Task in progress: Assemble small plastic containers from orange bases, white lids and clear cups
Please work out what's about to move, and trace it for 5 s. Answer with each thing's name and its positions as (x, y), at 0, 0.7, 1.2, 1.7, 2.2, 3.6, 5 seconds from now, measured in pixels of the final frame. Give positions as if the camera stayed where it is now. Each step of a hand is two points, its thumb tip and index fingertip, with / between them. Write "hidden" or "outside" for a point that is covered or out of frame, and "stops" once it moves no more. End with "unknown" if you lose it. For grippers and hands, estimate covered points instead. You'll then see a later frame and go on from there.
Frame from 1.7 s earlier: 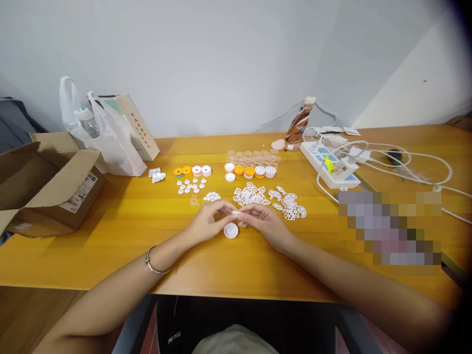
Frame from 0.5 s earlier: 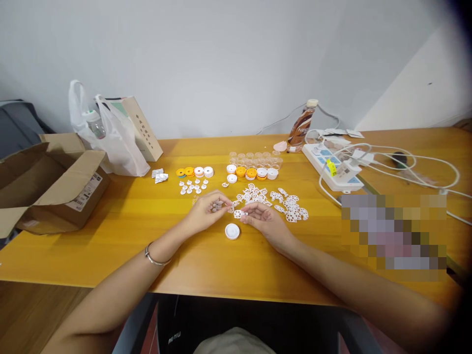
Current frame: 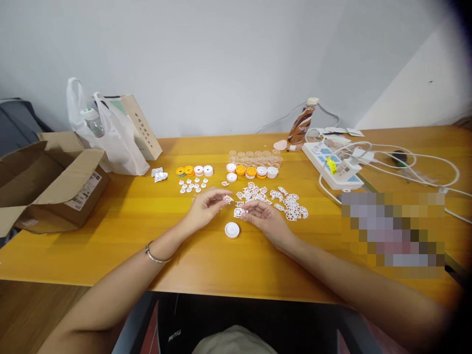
white patterned plastic cutout: (239, 212) (240, 212) (241, 212) (240, 213) (240, 214) (232, 222) (232, 228)
small white plastic piece: (228, 200) (234, 208) (235, 209) (236, 211) (237, 212) hidden hidden
left hand: (229, 203)/(231, 194) (234, 212)/(237, 205) (237, 215)/(240, 207) (240, 217)/(243, 207) (242, 216)/(238, 209) (234, 225)/(237, 223) (234, 231)/(234, 232)
right hand: (242, 217)/(244, 209) (243, 216)/(246, 208) (243, 218)/(247, 210) (242, 217)/(246, 210) (242, 217)/(249, 212) (233, 244)/(237, 219) (233, 237)/(236, 220)

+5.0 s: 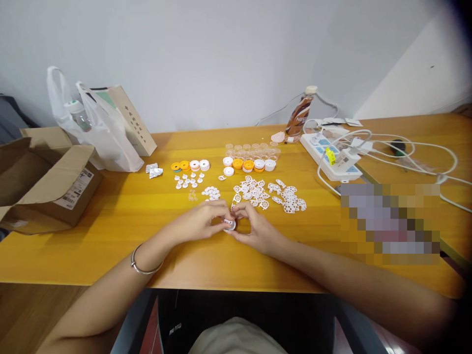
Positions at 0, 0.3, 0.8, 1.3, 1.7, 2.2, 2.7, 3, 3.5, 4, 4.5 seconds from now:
round white and orange base: (229, 226) (228, 225) (229, 226) (231, 215) (225, 211) (231, 210) (233, 207) (236, 204) (233, 206) stops
white patterned plastic cutout: (229, 222) (228, 221) (228, 220) (229, 206) (224, 201) (226, 202) (229, 200) (230, 195) (230, 200) stops
clear plastic cup: (229, 148) (229, 148) (229, 148) (229, 148) (229, 148) (229, 148) (224, 145) (213, 168) (227, 193) (229, 198) (229, 197)
left hand: (232, 224)/(232, 225) (230, 223)/(231, 224) (232, 224)/(233, 222) (226, 205)/(230, 199) (223, 200)/(226, 196) (221, 151)/(227, 148) (226, 142)/(224, 139) (207, 164)/(207, 160) (223, 197)/(222, 184) (226, 202)/(226, 190) (225, 201)/(230, 189)
right hand: (231, 231)/(234, 214) (231, 230)/(231, 217) (231, 231)/(230, 224) (232, 218)/(227, 208) (227, 211)/(219, 205) (233, 208)/(228, 203) (237, 207)/(231, 197) (239, 204)/(233, 198) (234, 212)/(231, 200) (233, 215)/(236, 204) (234, 213)/(236, 205)

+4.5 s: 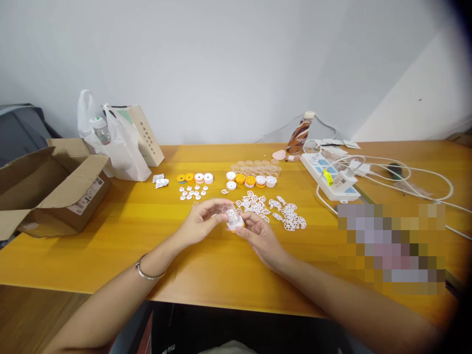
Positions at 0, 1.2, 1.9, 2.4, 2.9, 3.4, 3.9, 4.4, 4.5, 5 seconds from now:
right hand: (236, 228)/(237, 221) (235, 229)/(234, 221) (236, 227)/(233, 220) (235, 230)/(234, 219) (236, 229)/(237, 216) (237, 227)/(236, 218) (238, 226)/(234, 219) (238, 225)/(234, 219) (239, 224)/(233, 218) (238, 227)/(230, 230)

